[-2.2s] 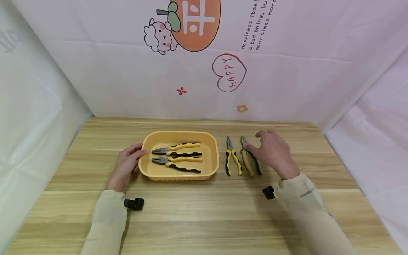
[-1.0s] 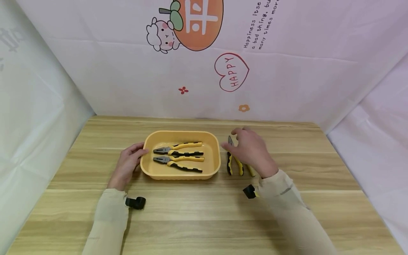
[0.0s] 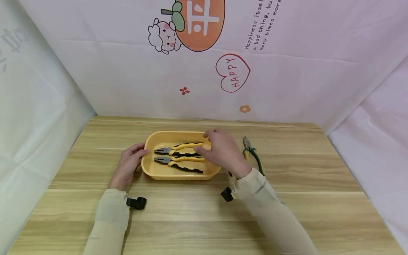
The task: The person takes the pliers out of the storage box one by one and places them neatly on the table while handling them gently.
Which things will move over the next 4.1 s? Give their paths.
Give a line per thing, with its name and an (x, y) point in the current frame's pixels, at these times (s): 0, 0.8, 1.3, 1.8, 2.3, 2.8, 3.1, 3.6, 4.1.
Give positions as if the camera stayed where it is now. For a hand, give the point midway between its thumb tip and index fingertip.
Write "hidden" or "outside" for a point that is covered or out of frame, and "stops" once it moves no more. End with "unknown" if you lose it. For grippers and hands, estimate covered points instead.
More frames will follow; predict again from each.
right hand: (203, 143) (191, 154) (189, 161) (188, 164) stops

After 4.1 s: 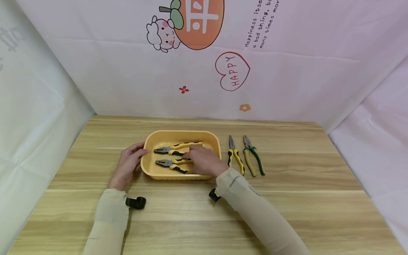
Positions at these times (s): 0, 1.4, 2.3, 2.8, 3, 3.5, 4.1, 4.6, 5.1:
yellow and black combination pliers: (180, 165) (180, 153) (188, 148) (199, 145) (203, 144) (214, 143) (228, 144) (239, 143) (250, 143)
right hand: (188, 166) (188, 156) (195, 152) (205, 150) (210, 149) (220, 147) (233, 149) (246, 147) (256, 147)

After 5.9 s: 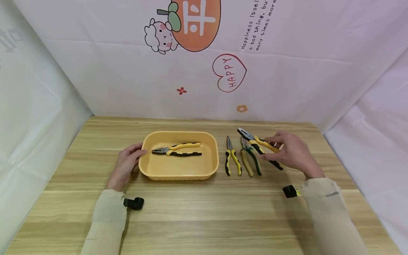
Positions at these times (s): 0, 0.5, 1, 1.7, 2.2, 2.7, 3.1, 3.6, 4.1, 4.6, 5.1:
yellow and black combination pliers: (260, 145) (265, 145) (270, 147) (269, 152) (269, 155) stops
right hand: (265, 149) (268, 148) (272, 150) (273, 155) (271, 157) (270, 161) (270, 162) (270, 163) (270, 160) (275, 154) (276, 148)

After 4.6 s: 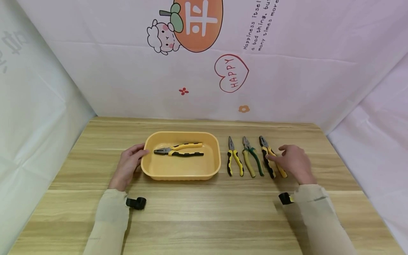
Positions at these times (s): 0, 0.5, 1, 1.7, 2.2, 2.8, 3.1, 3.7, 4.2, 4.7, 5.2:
right hand: (277, 154) (279, 149) (278, 147) (269, 146) (261, 145) (248, 146) (242, 147) (231, 148) (224, 147) (215, 147) (207, 149)

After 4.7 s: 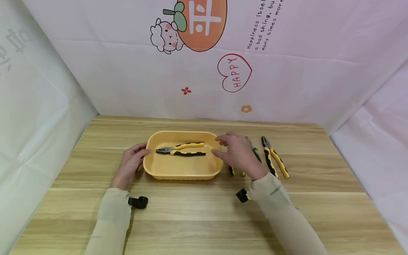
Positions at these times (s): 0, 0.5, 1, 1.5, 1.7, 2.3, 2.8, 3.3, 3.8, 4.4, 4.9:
right hand: (217, 147) (210, 148) (202, 151) (197, 152) (195, 153) (189, 153) stops

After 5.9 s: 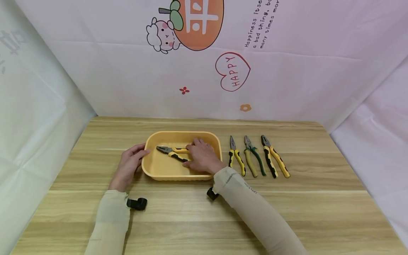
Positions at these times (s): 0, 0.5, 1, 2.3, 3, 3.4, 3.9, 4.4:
yellow and black combination pliers: (181, 154) (182, 156) (181, 154) (185, 145) (196, 143) (204, 142) (214, 142) (223, 142)
right hand: (188, 157) (188, 158) (188, 155) (195, 147) (205, 145) (212, 144) (222, 144) (230, 144)

